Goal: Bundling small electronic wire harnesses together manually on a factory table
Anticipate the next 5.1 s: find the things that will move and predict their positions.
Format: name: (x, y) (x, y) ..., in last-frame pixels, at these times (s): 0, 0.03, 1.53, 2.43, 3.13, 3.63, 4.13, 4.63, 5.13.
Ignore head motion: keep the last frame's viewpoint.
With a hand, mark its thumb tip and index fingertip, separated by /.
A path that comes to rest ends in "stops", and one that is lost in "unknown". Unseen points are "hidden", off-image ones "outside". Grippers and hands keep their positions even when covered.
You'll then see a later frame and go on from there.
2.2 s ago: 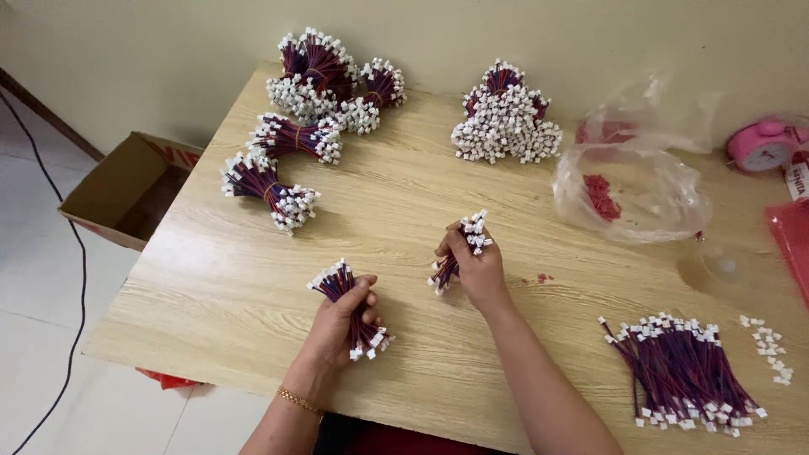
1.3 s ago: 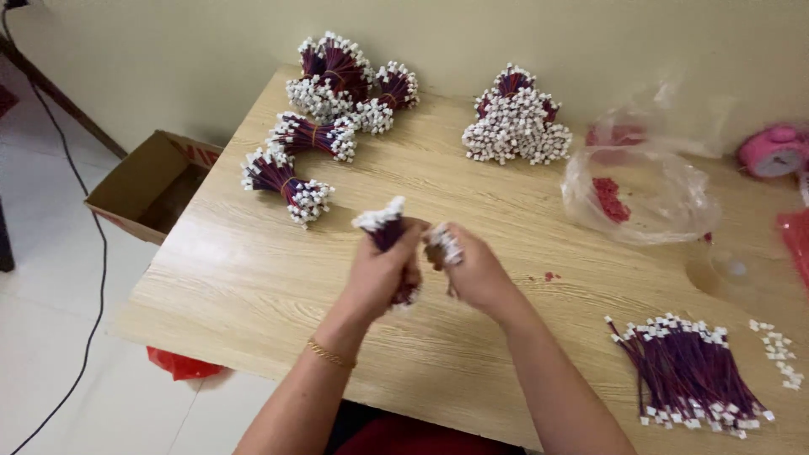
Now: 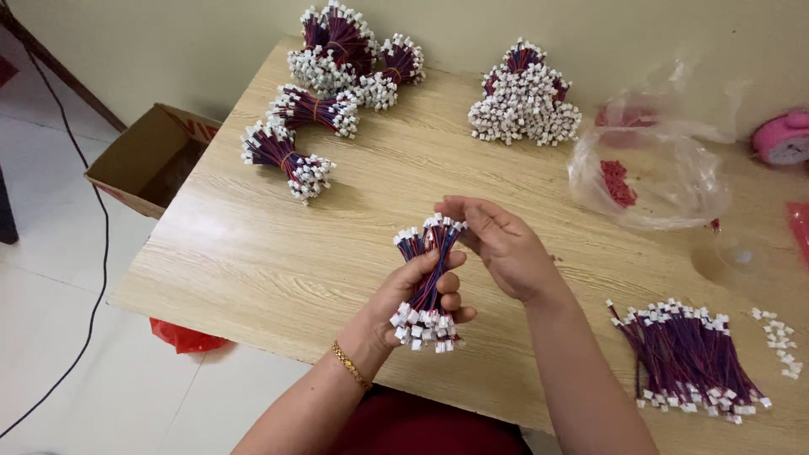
large bundle of red-blue wires with white connectors: (426, 283) (426, 284) (458, 312) (447, 315) (438, 317) (417, 284) (438, 242) (417, 231) (454, 262)
small bunch of red-blue wires with white connectors: (655, 356) (655, 356) (655, 356) (655, 323) (580, 260) (508, 258) (472, 255) (469, 248) (489, 251)
left hand: (436, 253)/(462, 259) (436, 254)/(464, 259) (480, 297)/(477, 307) (471, 299)/(465, 311) (460, 298)/(460, 309) (439, 267)/(442, 272) (471, 245)/(464, 256) (452, 224)/(448, 235) (483, 289)/(468, 263)
right hand: (469, 206)/(447, 198) (467, 206)/(445, 198) (626, 339)/(679, 330) (636, 326)/(661, 326) (571, 241)/(567, 240) (484, 248)/(491, 244) (454, 269)/(451, 260) (464, 251)/(451, 241) (461, 237)/(460, 223)

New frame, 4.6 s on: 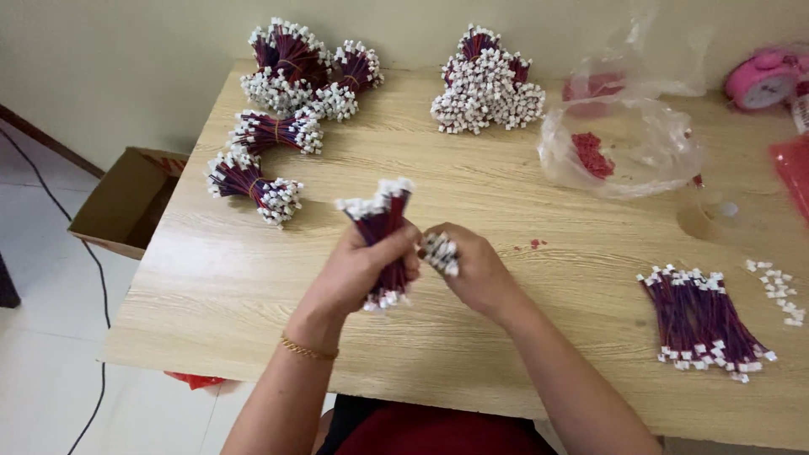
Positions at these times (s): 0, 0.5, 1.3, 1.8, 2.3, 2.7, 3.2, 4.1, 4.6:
large bundle of red-blue wires with white connectors: (383, 245) (429, 268) (449, 389) (443, 395) (442, 380) (441, 381) (441, 383) (434, 335) (428, 310)
small bunch of red-blue wires with white connectors: (440, 253) (461, 252) hidden hidden hidden hidden hidden hidden hidden
small bunch of red-blue wires with white connectors: (683, 317) (683, 317) (683, 317) (683, 317) (683, 317) (632, 297) (669, 278) (547, 273) (447, 297)
left hand: (416, 233)/(415, 244) (460, 291)/(442, 267) (464, 374)/(476, 370) (460, 372)/(469, 374) (455, 360)/(465, 359) (455, 360)/(466, 359) (456, 359)/(464, 359) (460, 329)/(462, 312) (463, 303)/(458, 297)
right hand: (437, 255)/(423, 248) (433, 241)/(431, 226) (460, 296)/(413, 296) (473, 305)/(429, 305) (646, 301)/(685, 314) (620, 296)/(641, 297) (673, 263)/(668, 261) (531, 268)/(521, 277) (453, 328)/(456, 312)

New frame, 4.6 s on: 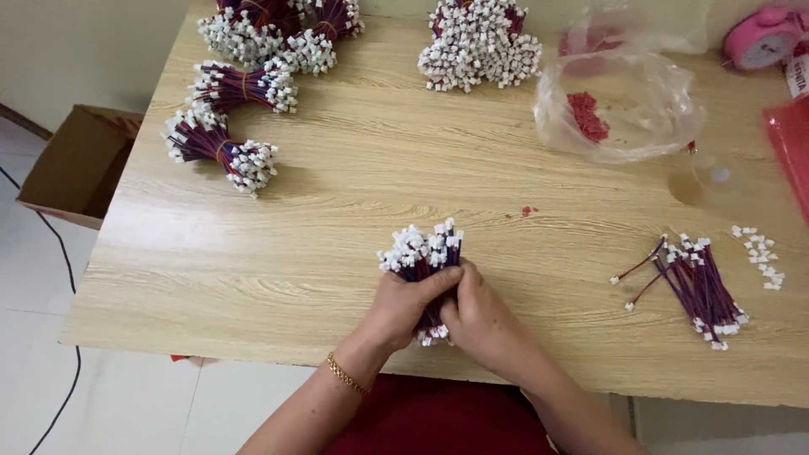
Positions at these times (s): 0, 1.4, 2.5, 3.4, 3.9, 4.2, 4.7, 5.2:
large bundle of red-blue wires with white connectors: (421, 281) (430, 364) (423, 348) (421, 347) (425, 351) (426, 352) (392, 287) (435, 283)
small bunch of red-blue wires with white connectors: (702, 289) (702, 289) (693, 270) (641, 251) (514, 224) (516, 221) (488, 235) (457, 264)
left hand: (458, 273)/(452, 267) (428, 351)/(462, 341) (433, 336)/(442, 328) (433, 336)/(443, 327) (439, 339)/(446, 330) (439, 340)/(448, 329) (433, 286)/(430, 266) (471, 294)/(455, 264)
right hand: (447, 298)/(450, 282) (444, 314)/(397, 305) (664, 235)/(747, 241) (642, 251)/(626, 246) (501, 212)/(521, 198) (512, 198)/(522, 199) (471, 209)/(474, 234) (444, 271)/(436, 237)

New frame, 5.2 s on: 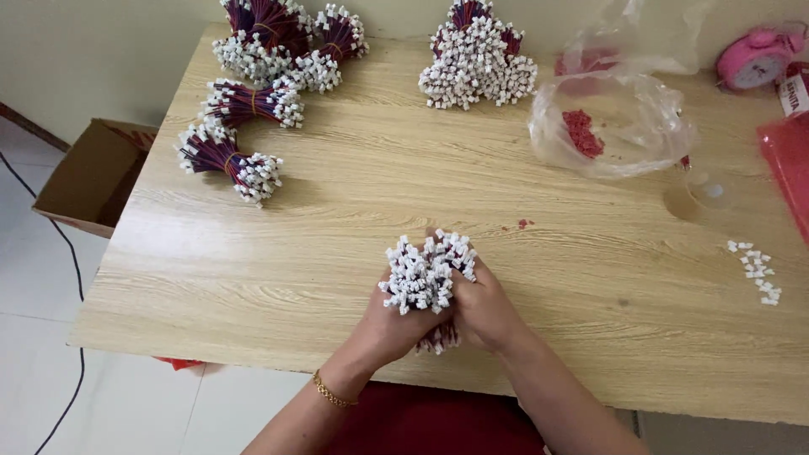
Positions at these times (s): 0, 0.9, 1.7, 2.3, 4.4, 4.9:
large bundle of red-blue wires with white connectors: (429, 288) (429, 389) (393, 279) (411, 283) hidden (410, 283)
thin yellow rubber band: hidden hidden hidden hidden (706, 183) (634, 161)
left hand: (462, 298)/(448, 270) (451, 389)/(465, 383) (413, 259)/(402, 246) (443, 275)/(442, 260) unknown
right hand: (437, 277)/(430, 244) (423, 330)/(384, 321) (480, 265)/(457, 228) (481, 237)/(479, 200) (727, 175)/(728, 183) (634, 157)/(635, 160)

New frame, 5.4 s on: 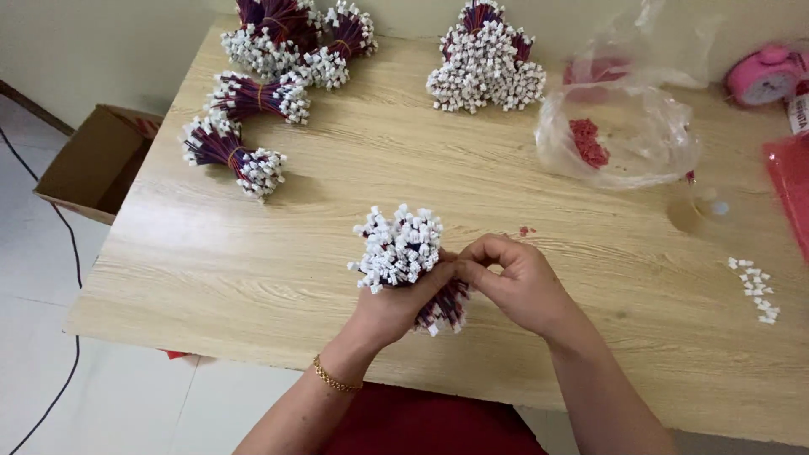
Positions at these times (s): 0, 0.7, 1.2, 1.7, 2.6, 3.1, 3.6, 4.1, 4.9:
large bundle of red-blue wires with white connectors: (411, 268) (439, 287) (425, 254) (428, 238) (433, 243) (386, 156) (410, 60) stops
banded bundle of red-blue wires with white connectors: (339, 45) (339, 45) (339, 45) (339, 45) (339, 45) (339, 45) (339, 45) (342, 47) (411, 210)
thin yellow rubber band: (455, 262) (498, 255) (472, 258) (426, 250) hidden hidden hidden hidden hidden
left hand: (468, 278)/(465, 272) (442, 273)/(437, 265) (427, 241)/(434, 229) (423, 250)/(422, 257) (451, 257)/(453, 213) (354, 132)/(362, 124) (367, 198)/(351, 179) (368, 204)/(356, 185) (370, 216)/(386, 202)
right hand: (458, 270)/(458, 269) (512, 267)/(481, 219) (485, 302)/(465, 239) (443, 278)/(428, 250) (432, 214)/(470, 164) (389, 180)/(396, 133) (385, 31)/(413, 18) (315, 35)/(344, 57) (417, 228)/(417, 208)

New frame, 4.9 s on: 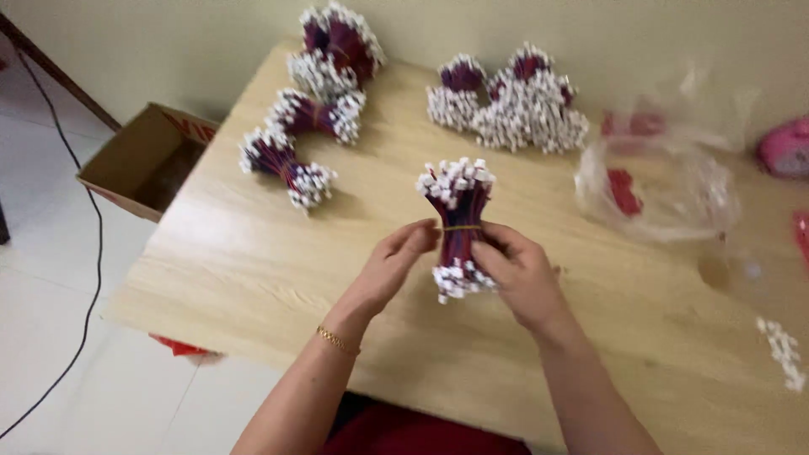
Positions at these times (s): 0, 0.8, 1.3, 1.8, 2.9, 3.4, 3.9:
banded bundle of red-blue wires with white connectors: (459, 229) (464, 281) (451, 276) (457, 278) (458, 315) (429, 287) (426, 279)
left hand: (426, 231)/(436, 219) (475, 325)/(472, 281) (469, 321)/(459, 271) (475, 312)/(463, 267) (450, 306)/(464, 286) (455, 285)/(454, 282) (428, 280)/(429, 267)
right hand: (471, 247)/(470, 228) (482, 288)/(484, 283) (465, 279)/(466, 277) (479, 277)/(481, 278) (476, 282)/(481, 283) (492, 296)/(492, 300) (535, 287)/(495, 232)

